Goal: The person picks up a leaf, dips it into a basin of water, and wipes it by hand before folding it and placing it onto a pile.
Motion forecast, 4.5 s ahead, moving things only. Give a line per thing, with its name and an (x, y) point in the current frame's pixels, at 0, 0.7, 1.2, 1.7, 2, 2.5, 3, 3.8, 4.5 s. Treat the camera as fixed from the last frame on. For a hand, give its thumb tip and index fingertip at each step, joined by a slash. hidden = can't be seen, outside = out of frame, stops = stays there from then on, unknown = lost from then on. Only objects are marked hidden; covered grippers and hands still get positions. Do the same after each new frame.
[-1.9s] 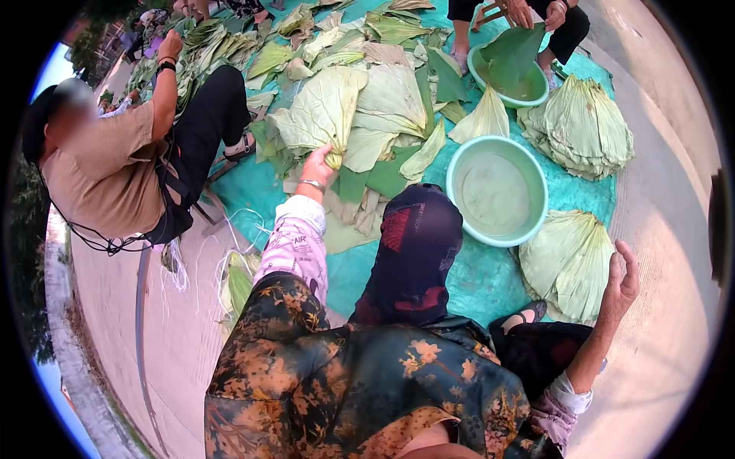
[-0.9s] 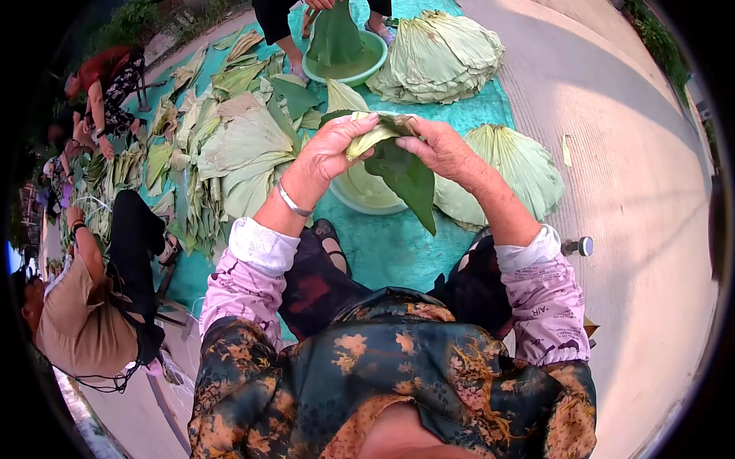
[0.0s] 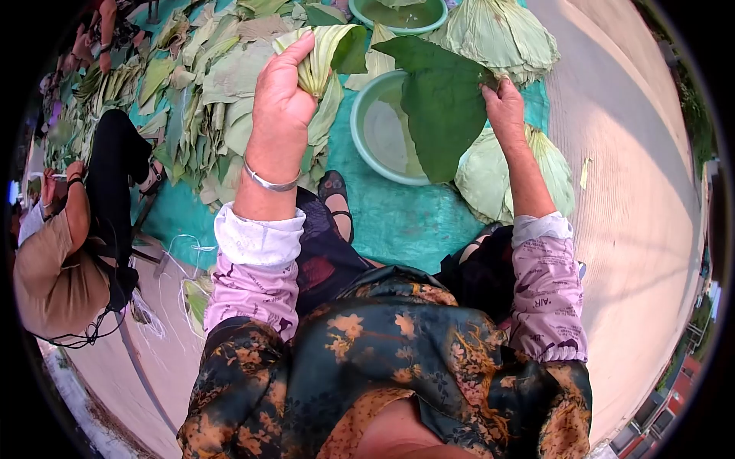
large dark green lotus leaf: (439, 101) (450, 113) (431, 130) (418, 136) (416, 129) (410, 129) (407, 131) (459, 107) (584, 222)
pale ribbed lotus leaf: (325, 52) (307, 56) (310, 50) (317, 44) (321, 44) (323, 45) (329, 44) (333, 46) (373, 57)
left hand: (305, 33)/(307, 32) (290, 31)/(293, 20) (292, 29)/(296, 20) (298, 28)/(300, 25) (300, 27)/(302, 24) (302, 31)/(306, 29) (307, 29)/(310, 27) (310, 31)/(312, 28) (357, 26)/(359, 26)
right hand: (483, 86)/(488, 79) (501, 101)/(501, 94) (455, 121)/(448, 115) (452, 151)/(445, 152) (451, 128)/(441, 124) (434, 134)/(425, 127) (437, 130)/(434, 122) (518, 103)/(518, 99) (621, 240)/(623, 235)

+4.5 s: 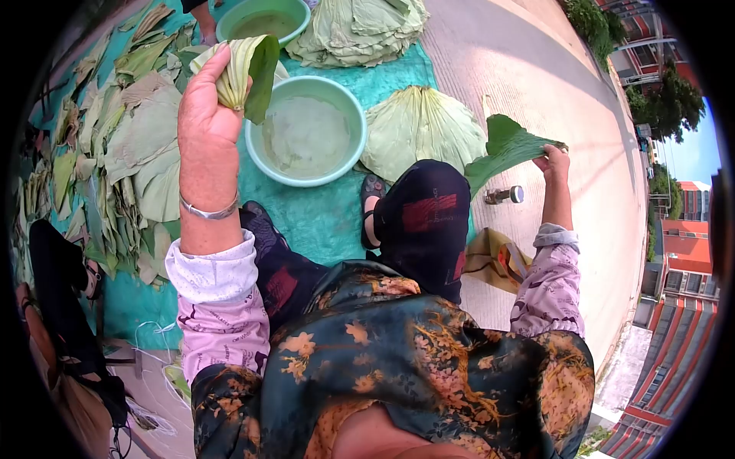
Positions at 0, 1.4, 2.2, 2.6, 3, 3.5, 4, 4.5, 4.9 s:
large dark green lotus leaf: (503, 149) (414, 129) (404, 128) stops
pale ribbed lotus leaf: (243, 69) (280, 61) (276, 65) (291, 66) (305, 76) (272, 91) (282, 98) (299, 104) (305, 112)
left hand: (222, 45)/(225, 45) (259, 60)/(261, 53) (258, 65)/(254, 59) (277, 60)/(271, 58) (293, 55)/(300, 54) (290, 65)/(302, 69) (323, 75)/(326, 77) (362, 113)/(361, 110) (360, 108)/(359, 105)
right hand: (544, 145)/(545, 140) (396, 124)/(389, 119) (388, 125)/(391, 110) (387, 132)/(392, 119) (385, 106)/(386, 92) (320, 116)/(291, 64) (336, 54)/(329, 46) (317, 106)/(315, 99) (308, 149)/(305, 141)

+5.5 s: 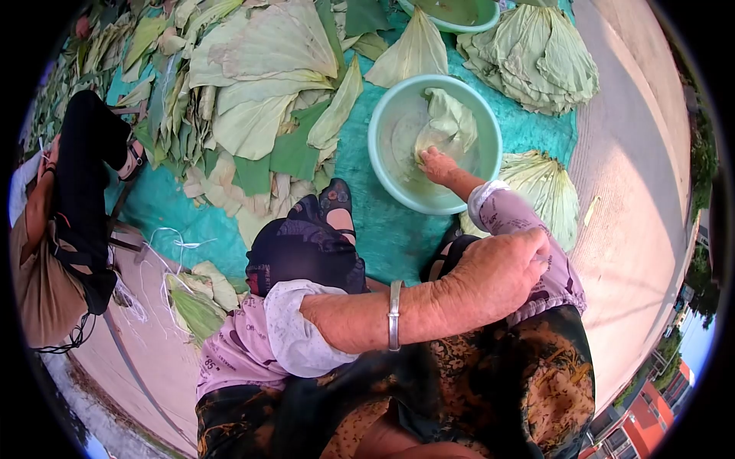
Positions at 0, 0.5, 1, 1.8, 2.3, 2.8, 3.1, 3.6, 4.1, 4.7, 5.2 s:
pale ribbed lotus leaf: (448, 124) (433, 147) (470, 166) (499, 185) (488, 187) (494, 175) (493, 164) (522, 162) (549, 226) (525, 208) (537, 213)
left hand: (540, 265)/(538, 253) (538, 244)/(534, 235) (514, 144)/(506, 132) (500, 156)/(509, 146) (484, 148)/(493, 135) (457, 136)/(457, 127) (459, 131)/(456, 119) (475, 147)/(474, 137) (510, 229)/(508, 224) (543, 239)/(539, 229) (551, 263)/(553, 250)
right hand: (420, 167)/(421, 156) (434, 153)/(429, 148) (495, 139)/(490, 134) (532, 160)/(543, 132) (522, 158)/(524, 142) (537, 152)/(539, 142) (531, 165)/(535, 159) (555, 163)/(556, 156) (566, 231)/(567, 226) (564, 198)/(566, 194) (516, 221)/(520, 222)

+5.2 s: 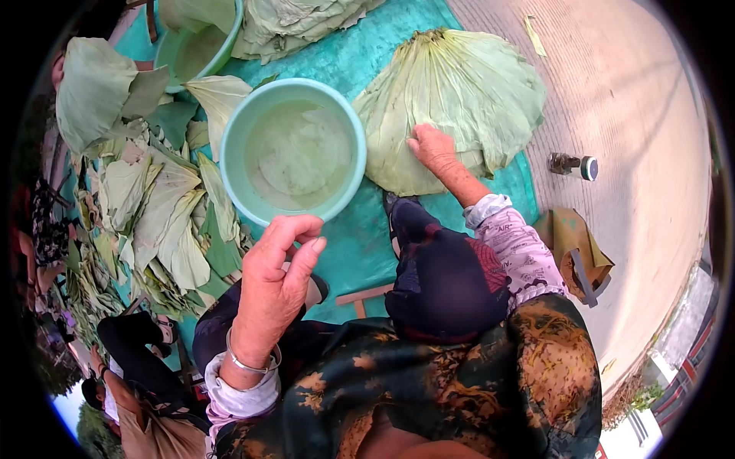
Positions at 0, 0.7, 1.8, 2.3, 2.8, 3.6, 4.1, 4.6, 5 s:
pale ribbed lotus leaf: (419, 115) (417, 111) (417, 115) (407, 129) stops
narrow folded pale leaf: (217, 197) (217, 197) (217, 197) (217, 197) (217, 197) (217, 197) (217, 201) (149, 293) (166, 374)
left hand: (320, 244)/(316, 226) (329, 253)/(327, 233) (340, 262)/(337, 244) (342, 283)/(336, 271) (319, 334)/(313, 330) (206, 213)/(205, 209) (221, 203)/(217, 202) (166, 302)/(160, 279) (184, 364)/(179, 333)
right hand: (411, 139)/(418, 135) (407, 129)/(411, 129) (384, 138)/(390, 135) (385, 139)/(387, 132) (402, 154)/(399, 135) (288, 321)/(265, 311) (281, 304)/(261, 295) (276, 313)/(256, 289) (149, 344)/(143, 327)

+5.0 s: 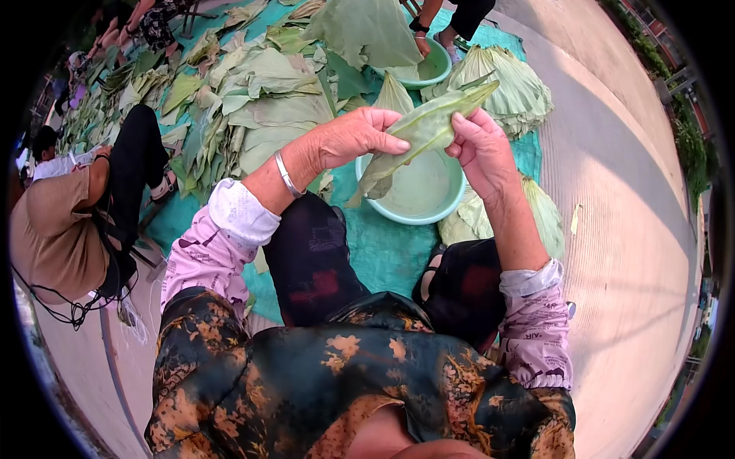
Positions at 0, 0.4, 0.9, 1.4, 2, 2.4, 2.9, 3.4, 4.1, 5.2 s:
narrow folded pale leaf: (423, 129) (428, 134) (248, 173) (214, 283) (210, 297) (210, 297) (210, 297) hidden hidden hidden
small bunch of green and pale leaf pieces: (294, 184) (294, 184) (294, 184) (294, 184) (302, 182) (260, 180) (206, 224) (184, 279) (202, 317) (202, 314)
left hand: (409, 145)/(416, 137) (405, 137)/(402, 132) (241, 181)/(239, 177) (207, 263)/(203, 260) (302, 175)/(303, 174) (247, 189)/(247, 182) (176, 213)/(185, 216) (156, 272)/(164, 273) (212, 328)/(213, 327) (285, 157)/(285, 157)
right hand: (459, 114)/(452, 109) (465, 122)/(465, 121) (459, 134)/(454, 126) (446, 142)/(439, 137) (448, 140)/(445, 137) (444, 142)/(439, 138) (435, 143)/(430, 138) (440, 149)/(435, 144) (434, 152)/(429, 148) (439, 150)/(435, 145)

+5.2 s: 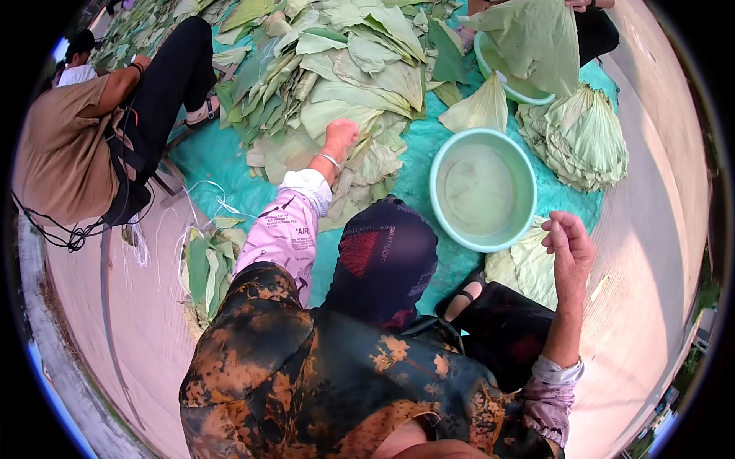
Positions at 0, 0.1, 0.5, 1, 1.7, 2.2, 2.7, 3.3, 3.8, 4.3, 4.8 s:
bunch of pale lotus leaves: (345, 106) (345, 106) (358, 106) (372, 84) (402, 123) (493, 189) (521, 184) (524, 204) (497, 165) (457, 82) (462, 97)
olive green folded lotus leaf: hidden hidden hidden hidden hidden (526, 275) (520, 266) (498, 286) (510, 269) (511, 226) (487, 188)
left hand: (359, 126)/(357, 126) (375, 122)/(372, 122) (404, 97)/(399, 105) (407, 84)/(408, 87) (407, 135)/(417, 133) (540, 235)/(544, 226) (532, 254)/(533, 241) (516, 269)/(522, 250) (506, 176)/(507, 157) (458, 72)/(460, 68) (479, 76)/(490, 70)
right hand: (556, 226)/(553, 215) (555, 227)/(552, 216) (559, 220)/(558, 211) (555, 216)/(556, 206) (503, 243)/(520, 217) (571, 282)/(565, 258) (549, 275)/(556, 253) (523, 282)/(536, 259) (554, 274)/(558, 271) (565, 234)/(566, 230) (501, 206)/(505, 203)

